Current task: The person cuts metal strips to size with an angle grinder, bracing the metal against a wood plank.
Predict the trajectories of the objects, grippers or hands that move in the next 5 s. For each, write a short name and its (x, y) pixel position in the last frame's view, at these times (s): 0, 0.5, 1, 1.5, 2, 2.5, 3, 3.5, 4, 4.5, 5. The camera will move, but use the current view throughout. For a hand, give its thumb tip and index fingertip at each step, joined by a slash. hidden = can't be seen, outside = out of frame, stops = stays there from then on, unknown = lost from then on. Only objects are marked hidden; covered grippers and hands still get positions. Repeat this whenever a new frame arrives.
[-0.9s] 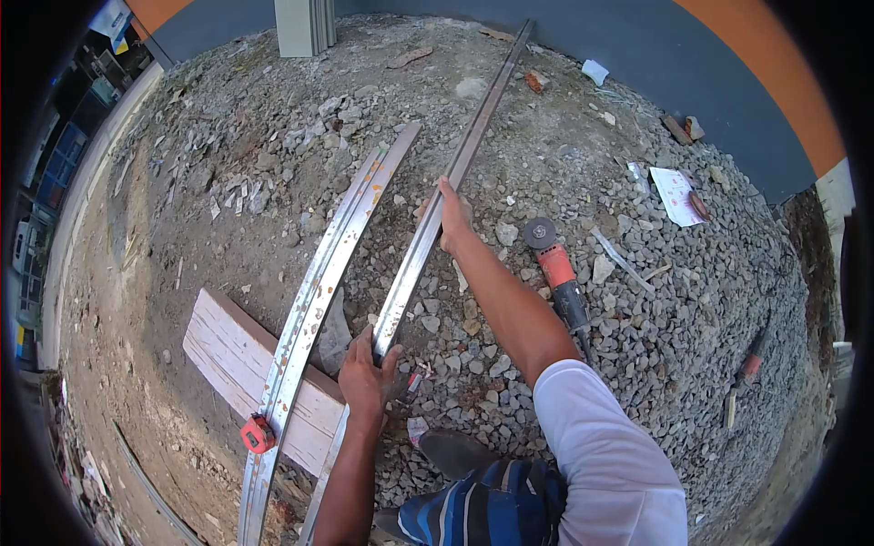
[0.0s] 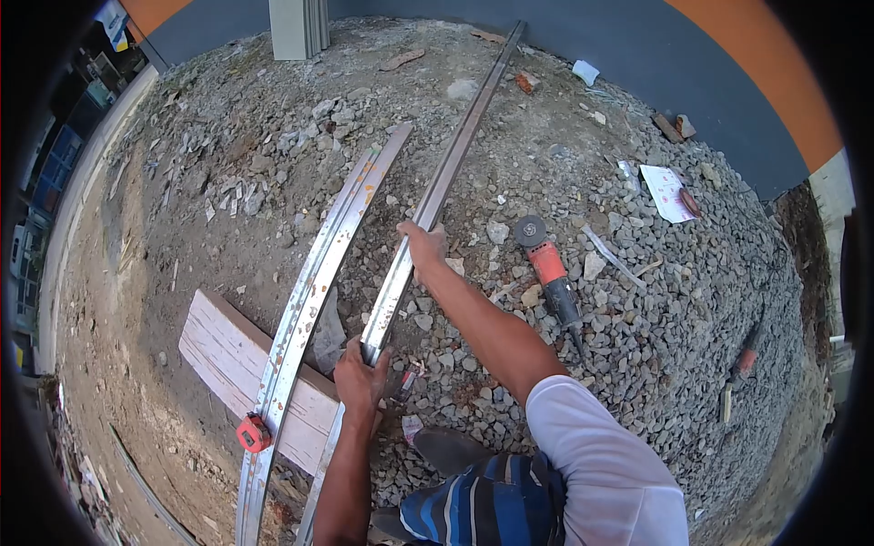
red and black angle grinder: (549, 266) (549, 266) (549, 266) (549, 266) (547, 264) (546, 263) (521, 332) (494, 345) (498, 330) (513, 328) (495, 348)
long narrow metal channel: (376, 332) (377, 332) (380, 339) (384, 334) (381, 339) (381, 341) (365, 348) stops
left hand: (387, 353)/(362, 340) (388, 350)/(361, 338) (391, 346)/(362, 340) (387, 345)/(362, 337) (381, 320)/(379, 312) (375, 316)/(366, 302) (531, 411)/(492, 380) (507, 422)/(480, 386) (515, 414)/(494, 368) (524, 412)/(485, 381) (348, 314)/(350, 303)
right hand: (399, 227)/(416, 226) (402, 224)/(415, 224) (388, 253)/(404, 247) (389, 250)/(399, 250) (478, 252)/(498, 240) (539, 292)/(556, 273) (513, 342)/(507, 329) (475, 353)/(471, 321) (519, 320)/(479, 318) (491, 330)/(498, 320) (492, 370)/(478, 347)

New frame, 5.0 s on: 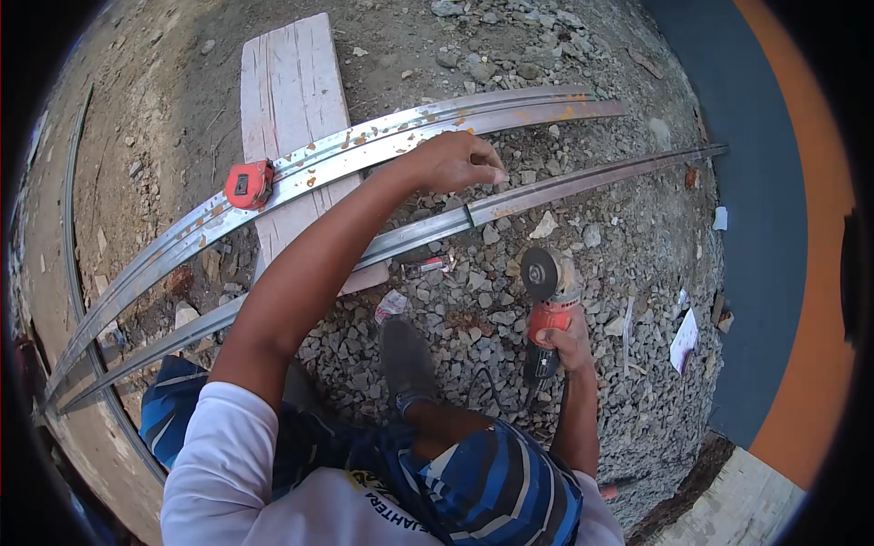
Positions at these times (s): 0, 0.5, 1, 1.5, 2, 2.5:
red and black angle grinder: (549, 318) (514, 295) (513, 288) (518, 284) stops
left hand: (500, 180)/(497, 171) (525, 211)/(525, 187) (522, 208)/(517, 199) stops
right hand: (543, 334)/(540, 305) (498, 313)/(506, 288) (496, 306)/(505, 281) (499, 302)/(509, 279) stops

